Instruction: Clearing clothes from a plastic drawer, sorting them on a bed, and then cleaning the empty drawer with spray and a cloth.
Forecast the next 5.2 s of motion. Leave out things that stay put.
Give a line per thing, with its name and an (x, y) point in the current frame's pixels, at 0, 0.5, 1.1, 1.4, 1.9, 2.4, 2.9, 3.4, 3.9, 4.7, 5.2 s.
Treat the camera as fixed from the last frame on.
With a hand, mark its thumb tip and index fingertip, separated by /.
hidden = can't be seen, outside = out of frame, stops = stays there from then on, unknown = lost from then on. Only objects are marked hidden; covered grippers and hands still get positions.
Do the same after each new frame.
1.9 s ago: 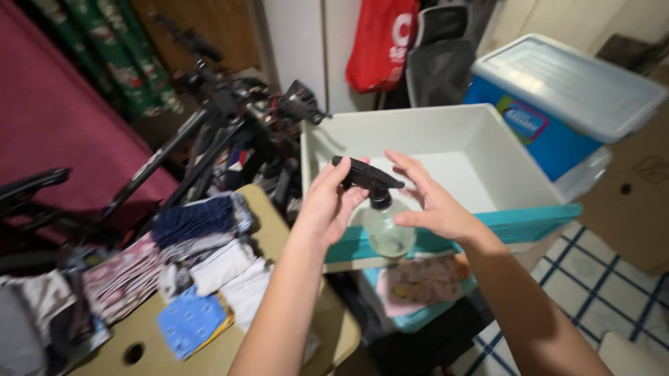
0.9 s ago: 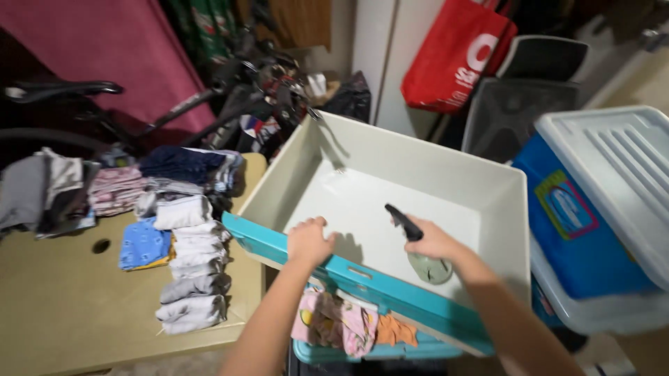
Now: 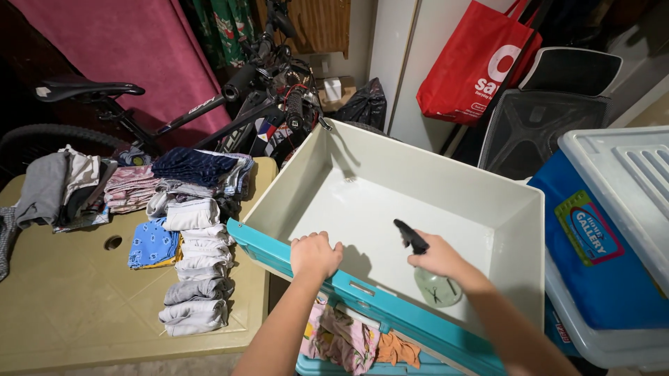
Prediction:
clear spray bottle with black trigger: (431, 269) (500, 277) (598, 337) outside (435, 291) (516, 313) (375, 222) (234, 260) (259, 273) (254, 240) (242, 245)
left hand: (339, 244)/(324, 244) (346, 247)/(330, 250) (354, 254)/(337, 256) (358, 272)/(340, 277) (355, 279)/(346, 285) (355, 280)/(343, 282) (296, 215)/(293, 220) (213, 243)/(216, 251) (229, 271)/(235, 251) (236, 231)/(244, 213) (279, 219)/(291, 206)
right hand: (410, 259)/(407, 246) (475, 256)/(484, 257) (549, 302)/(559, 305) (534, 343)/(543, 347) (379, 261)/(374, 258) (457, 288)/(468, 293) (334, 201)/(340, 178) (189, 261)/(201, 227) (231, 284)/(251, 246) (241, 219)/(242, 196) (338, 246)/(331, 244)

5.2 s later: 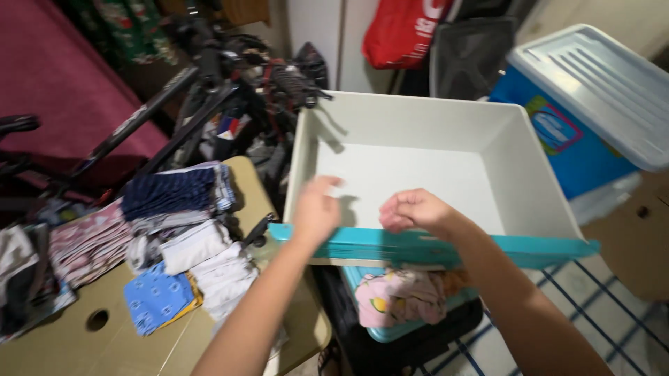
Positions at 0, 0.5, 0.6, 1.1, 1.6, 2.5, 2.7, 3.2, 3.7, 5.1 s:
orange cleaning cloth: (456, 281) (442, 282) (446, 283) (496, 179) (432, 191) (373, 157) (339, 155) (439, 164) (389, 160) (354, 186)
left hand: (330, 201)/(337, 182) (436, 246)/(447, 237) (444, 247)/(450, 239) (440, 212)/(441, 210) (376, 175)/(366, 162) (356, 152)/(323, 131) (352, 154)/(319, 133) (350, 155)/(318, 136) (348, 154)/(318, 135) (336, 143)/(324, 137)
right hand: (395, 204)/(384, 206) (450, 299)/(439, 296) (452, 295)/(446, 291) (524, 182)/(517, 177) (429, 189)/(425, 171) (359, 157)/(367, 139) (328, 156)/(329, 142) (420, 168)/(429, 146) (382, 155)/(380, 143) (325, 198)/(314, 180)

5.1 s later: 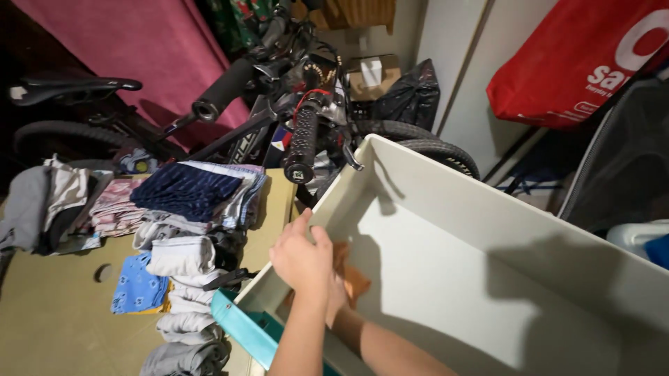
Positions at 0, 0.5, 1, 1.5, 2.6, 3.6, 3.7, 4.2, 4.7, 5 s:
white plastic drawer with teal front: (460, 292) (460, 292) (460, 292) (460, 292) (490, 374) (502, 370) outside outside outside outside
orange cleaning cloth: (343, 278) (369, 282) (374, 234) (492, 298) outside outside outside outside outside outside
left hand: (314, 227)/(306, 211) (304, 230)/(298, 211) (311, 234)/(297, 210) (327, 237)/(300, 210) outside (387, 367)/outside (388, 366)/outside outside outside outside
right hand: (298, 276)/(293, 248) (359, 296)/(352, 277) (350, 241)/(356, 222) (463, 296)/(487, 268) outside (551, 367)/(594, 366) outside outside outside outside

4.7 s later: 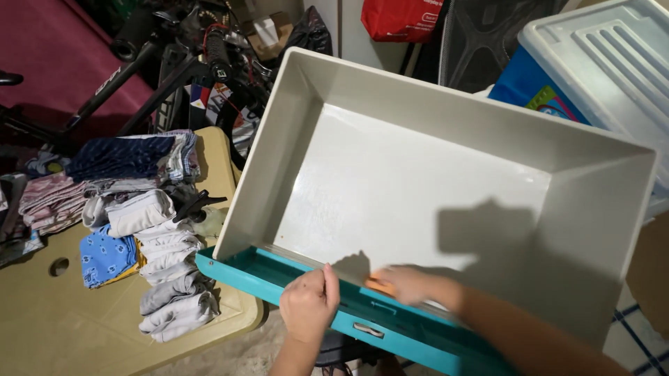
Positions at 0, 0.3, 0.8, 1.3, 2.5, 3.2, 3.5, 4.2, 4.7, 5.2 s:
white plastic drawer with teal front: (418, 214) (431, 210) (441, 210) (437, 198) (404, 184) (405, 177) (407, 180) (401, 180) (408, 183) (409, 183)
orange cleaning cloth: (383, 284) (493, 325) (281, 237) (315, 160) (310, 156) (292, 183) (323, 109) (327, 105) (346, 142) (349, 109)
left hand: (330, 266)/(325, 289) (330, 274)/(325, 298) (353, 300)/(333, 310) (345, 282)/(332, 297) (288, 179)/(272, 185) (292, 176)/(275, 183) (293, 179)/(276, 188) (299, 180)/(279, 186) (300, 158)/(274, 144) (328, 140)/(309, 111)
right hand: (397, 297)/(373, 281) (401, 296)/(394, 288) (284, 246)/(275, 239) (314, 174)/(313, 172) (312, 134)/(301, 140) (308, 174)/(283, 173) (339, 106)/(323, 103) (321, 112)/(326, 93) (350, 144)/(347, 134) (340, 136)/(339, 107)

